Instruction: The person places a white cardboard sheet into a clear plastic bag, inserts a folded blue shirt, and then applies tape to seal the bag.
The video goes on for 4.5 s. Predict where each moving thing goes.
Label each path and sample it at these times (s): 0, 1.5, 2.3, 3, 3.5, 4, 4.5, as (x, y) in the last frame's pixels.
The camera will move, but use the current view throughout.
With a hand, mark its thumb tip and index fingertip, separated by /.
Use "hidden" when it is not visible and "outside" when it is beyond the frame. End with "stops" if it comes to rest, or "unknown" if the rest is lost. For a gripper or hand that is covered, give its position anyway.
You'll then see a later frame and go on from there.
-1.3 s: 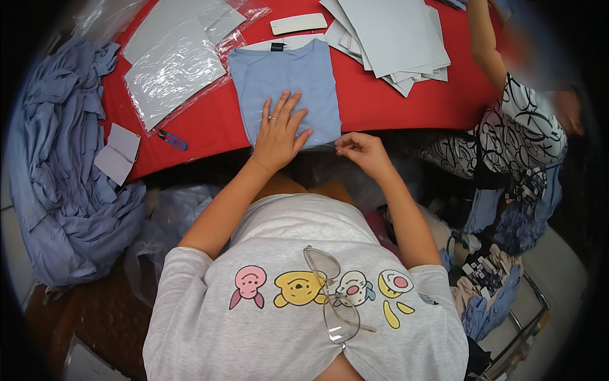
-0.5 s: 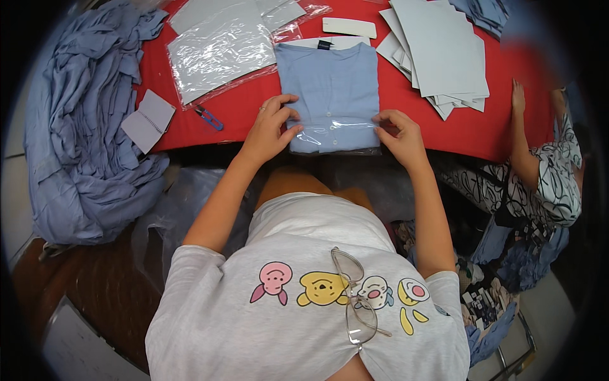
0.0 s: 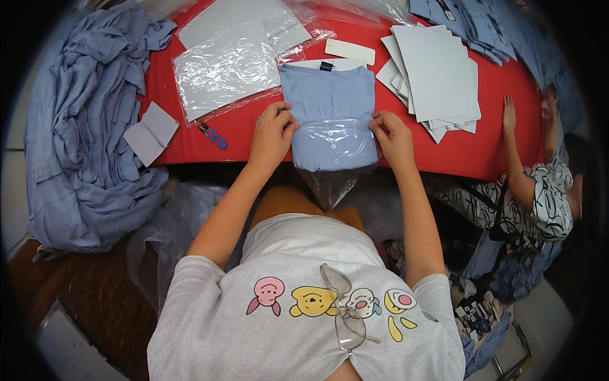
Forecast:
folded blue shirt: (330, 116) (333, 117) (331, 106) (330, 117) (346, 57) (332, 95) (335, 89)
clear plastic bag: (334, 157) (332, 150) (334, 125) (332, 117) (344, 61) (331, 103) (335, 96)
left hand: (296, 127)/(290, 123) (303, 126)/(297, 121) (295, 108)/(290, 101) (283, 66)/(265, 55) (319, 61)/(316, 44) (293, 140)/(308, 126) (329, 146)/(349, 121)
right hand: (373, 126)/(375, 123) (371, 143)/(372, 129) (373, 98)/(368, 93) (378, 68)/(382, 58) (389, 72)/(385, 52) (375, 154)/(380, 146) (340, 153)/(331, 166)

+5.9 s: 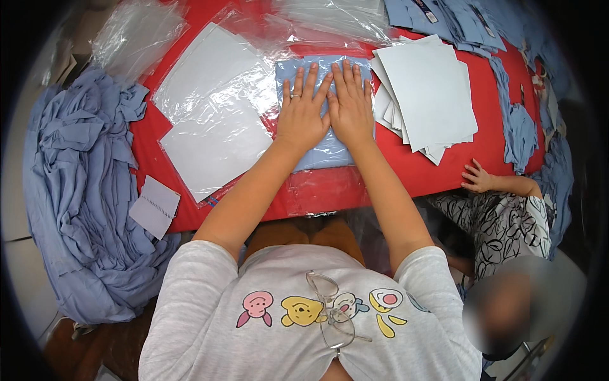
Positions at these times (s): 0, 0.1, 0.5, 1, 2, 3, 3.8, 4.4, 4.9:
clear plastic bag: (324, 129) (325, 127) (326, 131) (327, 132) (325, 130) (327, 132) (323, 114) (324, 109) (327, 109)
left hand: (333, 104)/(331, 73) (335, 103)/(332, 71) (336, 149)/(346, 109) (294, 212)/(295, 201) (303, 184)/(316, 167) (300, 209)/(312, 195) (306, 131)/(309, 106) (325, 126)/(330, 98) (328, 134)/(318, 98)
right hand: (330, 92)/(336, 65) (332, 94)/(338, 66) (362, 180)/(368, 152) (367, 199)/(359, 187) (297, 211)/(301, 210) (365, 196)/(352, 176) (350, 134)/(360, 115) (331, 131)/(336, 101) (344, 86)/(358, 76)

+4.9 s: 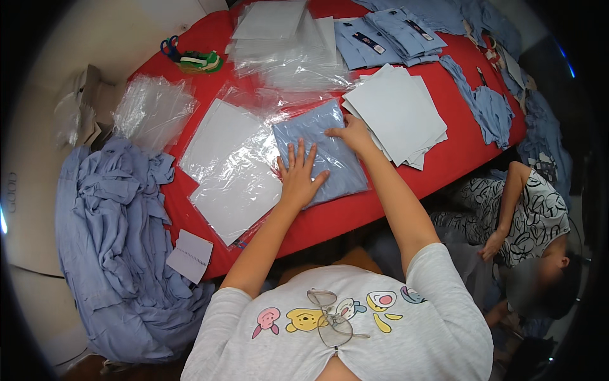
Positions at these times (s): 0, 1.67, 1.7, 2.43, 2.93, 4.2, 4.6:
folded blue shirt: (321, 154) (455, 287) (456, 288) (468, 307) hidden hidden hidden
clear plastic bag: (321, 154) (454, 287) (455, 288) (467, 306) hidden hidden hidden
left hand: (326, 174)/(312, 146) (463, 260)/(461, 255) (463, 263)/(460, 257) (350, 251)/(349, 247) (307, 261)/(303, 251) (233, 173)/(226, 162) (179, 119)/(173, 111)
right hand: (328, 132)/(338, 121) (462, 300)/(462, 289) (462, 302)/(462, 291) (470, 308)/(469, 310) (441, 280)/(442, 279) (436, 215)/(444, 197) (331, 181)/(328, 168)

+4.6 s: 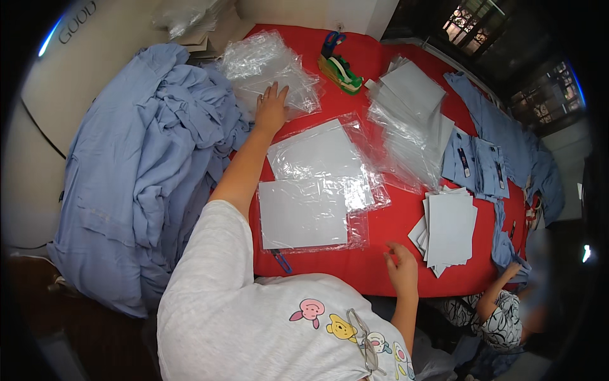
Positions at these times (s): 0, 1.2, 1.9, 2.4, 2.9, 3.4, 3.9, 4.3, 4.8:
folded blue shirt: (491, 168) (491, 168) (487, 165) (492, 178) (377, 259) (373, 270) (372, 269) stops
clear plastic bag: (272, 76) (405, 282) (429, 284) (427, 287) (385, 306) (365, 317) (376, 324) (418, 315) (418, 316)
left hand: (285, 106)/(285, 94) (439, 201)/(438, 203) (476, 159)/(468, 156) (485, 168)/(479, 164) (361, 260)/(358, 240) (369, 270)/(384, 256) (375, 259)/(397, 261) (366, 270)/(376, 245) (412, 290)/(414, 285)
right hand: (386, 254)/(390, 243) (419, 296)/(422, 287) (440, 301)/(442, 292) (438, 303)/(439, 295) (415, 295)/(402, 296) (375, 326)/(375, 317) (391, 332)/(389, 330) (428, 327)/(427, 326) (419, 328)/(424, 319)

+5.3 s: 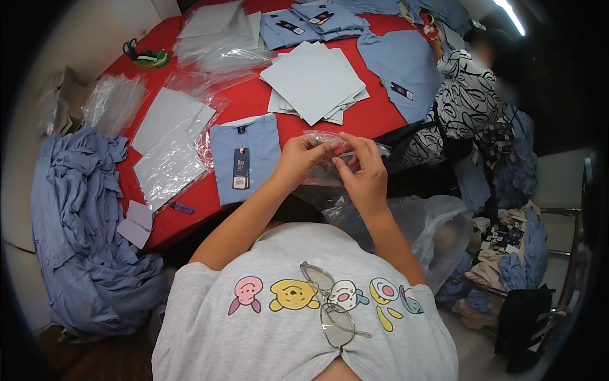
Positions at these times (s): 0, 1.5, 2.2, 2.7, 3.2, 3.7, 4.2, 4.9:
clear plastic bag: (331, 171) (359, 183) (312, 204) (277, 220) (268, 207) (260, 207) (269, 210) (272, 199)
left hand: (330, 143)/(336, 143) (339, 169)/(348, 160) (315, 224)/(314, 217) (264, 233)/(259, 232) (242, 211)/(241, 208) (230, 200)/(228, 199) (234, 207)/(232, 206) (238, 192)/(233, 191)
right hand: (339, 158)/(344, 141) (374, 190)/(365, 185) (334, 220)/(323, 224) (297, 207)/(291, 210) (292, 182)/(291, 180) (289, 178)/(289, 173) (299, 185)/(301, 181) (295, 159)/(297, 157)

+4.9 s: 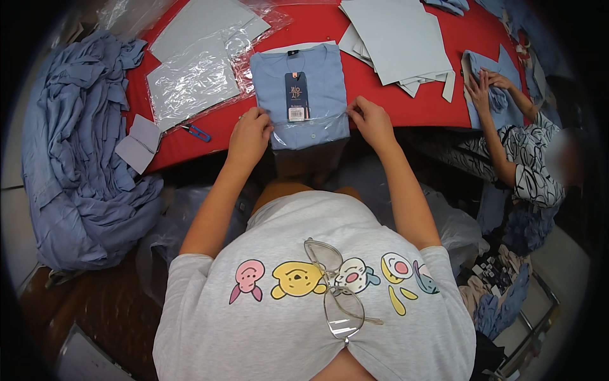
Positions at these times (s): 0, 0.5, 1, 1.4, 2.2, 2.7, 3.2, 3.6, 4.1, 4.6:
folded blue shirt: (301, 96) (303, 97) (301, 91) (296, 90) (298, 93) (296, 92) (294, 90) (294, 84) (297, 95) (291, 49)
clear plastic bag: (309, 148) (316, 154) (317, 142) (315, 137) (317, 132) (317, 130) (311, 126) (307, 121) (300, 109) (292, 66)
left hand: (272, 128)/(267, 125) (282, 136)/(277, 131) (276, 131)/(273, 126) (271, 123)/(266, 120) (314, 79)/(305, 48) (281, 122)/(274, 111) (265, 105)/(260, 102) (259, 95)/(254, 91) (253, 66)/(244, 59) (262, 58)/(252, 42)
right hand: (350, 113)/(353, 110) (360, 139)/(361, 136) (363, 108)/(363, 104) (350, 92)/(350, 89) (347, 84)/(349, 82) (345, 81)/(345, 79) (337, 71)/(339, 69) (333, 62)/(334, 60) (337, 44)/(339, 38) (333, 58)/(331, 41)

